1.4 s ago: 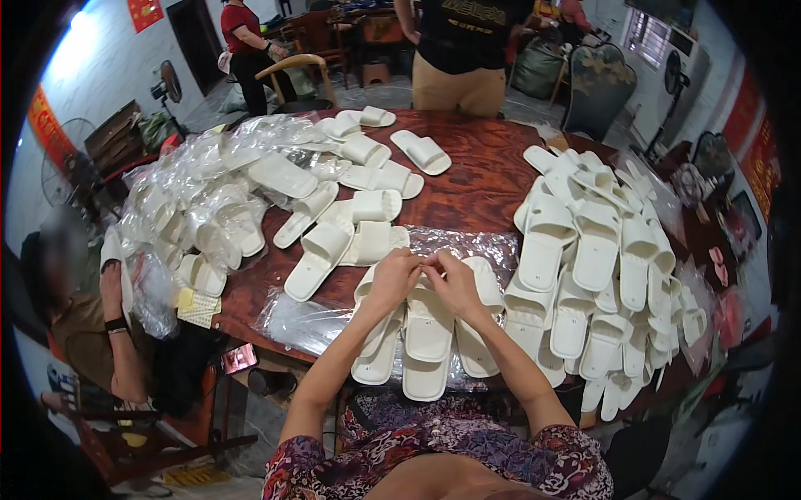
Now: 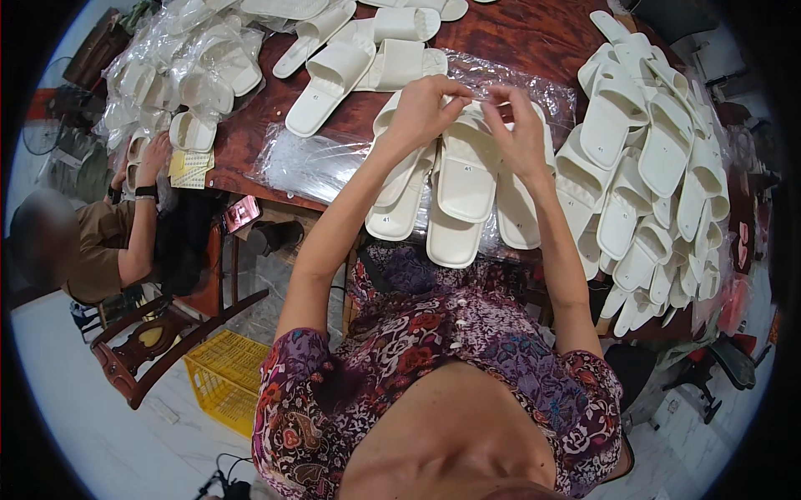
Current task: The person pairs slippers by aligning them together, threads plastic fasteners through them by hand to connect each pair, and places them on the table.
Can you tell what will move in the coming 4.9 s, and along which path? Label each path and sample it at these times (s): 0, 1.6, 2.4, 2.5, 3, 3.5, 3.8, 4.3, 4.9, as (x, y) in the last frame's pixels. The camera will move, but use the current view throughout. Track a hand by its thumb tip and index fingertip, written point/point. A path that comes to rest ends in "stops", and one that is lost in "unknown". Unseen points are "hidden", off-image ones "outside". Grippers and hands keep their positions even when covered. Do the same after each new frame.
white slide slipper: (454, 232) (431, 177) (449, 175) (454, 173) (493, 181) (552, 184) (592, 190) (624, 222) (630, 266)
white slide slipper: (468, 162) (488, 181) (524, 174) (529, 175) (570, 189) (625, 208) (658, 222) (668, 258) (661, 297)
left hand: (460, 101)/(465, 91) (403, 178)/(395, 154) (420, 175)/(408, 153) (424, 177)/(411, 151) (464, 192)/(446, 157) (466, 193)/(472, 171) (464, 197)/(474, 183) (460, 199)/(472, 187) (456, 198)/(468, 186)
right hand: (485, 107)/(488, 97) (510, 197)/(523, 186) (472, 190)/(487, 182) (477, 191)/(490, 188) (510, 202)/(527, 197) (573, 207)/(590, 199) (611, 216)/(622, 215) (637, 248)/(652, 246) (636, 291)/(647, 295)

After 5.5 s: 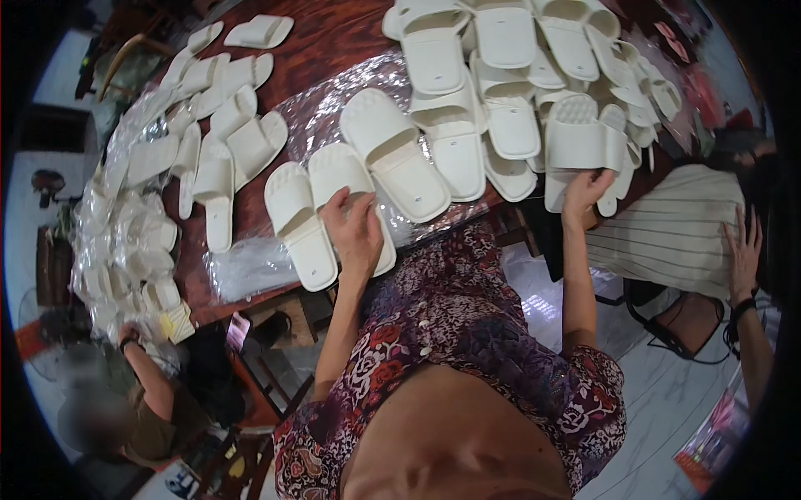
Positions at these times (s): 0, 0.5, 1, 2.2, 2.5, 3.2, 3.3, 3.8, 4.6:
white slide slipper: (611, 150) (610, 153) (611, 151) (603, 152) (597, 154) (587, 165) stops
white slide slipper: (300, 225) (300, 225) (300, 225) (300, 225) (300, 225) (310, 223) (312, 223) (319, 232) (341, 221)
white slide slipper: (347, 197) (347, 197) (347, 197) (347, 197) (347, 197) (355, 209) (357, 208) (367, 215) (385, 192)
left hand: (368, 212)/(369, 196) (368, 212)/(370, 197) (369, 214)/(371, 198) (368, 213)/(370, 197) (368, 212)/(370, 196) (295, 231)/(275, 209) (293, 230)/(273, 210) (296, 242)/(277, 221) (318, 230)/(299, 212)
right hand: (591, 163)/(604, 156) (593, 159)/(604, 155) (597, 154)/(609, 149) (580, 164)/(594, 166) (577, 182)/(602, 183) (367, 209)/(360, 175) (368, 201)/(362, 171) (387, 193)/(372, 174) (413, 181)/(396, 159)

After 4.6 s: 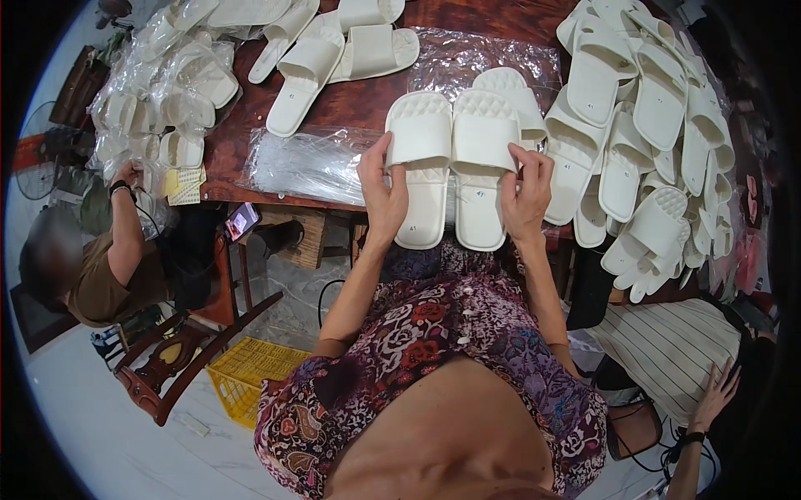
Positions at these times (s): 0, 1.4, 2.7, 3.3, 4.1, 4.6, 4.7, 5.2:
white slide slipper: (419, 167) (433, 163) (579, 128) (678, 153) (682, 162) (677, 159) stops
white slide slipper: (483, 167) (499, 156) (645, 140) (718, 176) (714, 187) (711, 192) stops
left hand: (396, 164)/(387, 136) (410, 163)/(398, 135) (419, 147)/(421, 129) (414, 153)/(420, 143) (416, 153)/(422, 143) (412, 154)/(419, 143) stops
right hand: (514, 174)/(514, 146) (461, 181)/(480, 152) (619, 151)/(628, 152) (703, 174)/(705, 178) (695, 177)/(701, 183) (681, 176)/(703, 186) stops

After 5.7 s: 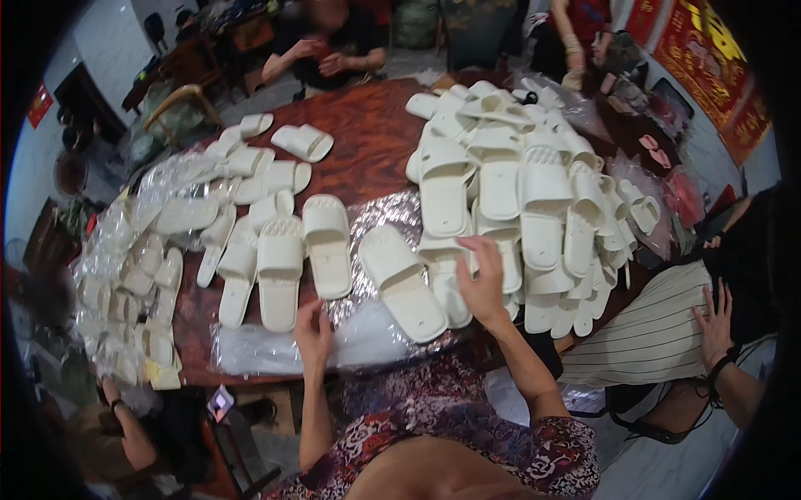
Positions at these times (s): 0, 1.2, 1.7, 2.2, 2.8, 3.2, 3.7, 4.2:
white slide slipper: (279, 271) (285, 266) (289, 306) (311, 339) (308, 338) (300, 336) stops
white slide slipper: (328, 245) (332, 244) (338, 277) (357, 326) (356, 327) (356, 327) (348, 328) (356, 330)
left hand: (322, 311)/(320, 302) (277, 274)/(262, 263) (276, 316)/(267, 303) (299, 349)/(288, 335) (302, 342)/(287, 323) (324, 329)/(314, 310) (323, 325)/(317, 309) (328, 286)/(326, 277)
right hand: (461, 260)/(464, 241) (346, 228)/(350, 213) (354, 253)/(351, 232) (375, 309)/(369, 288) (380, 317)/(376, 295) (381, 321)/(379, 299) (371, 285)/(368, 279) (347, 277)/(340, 268)

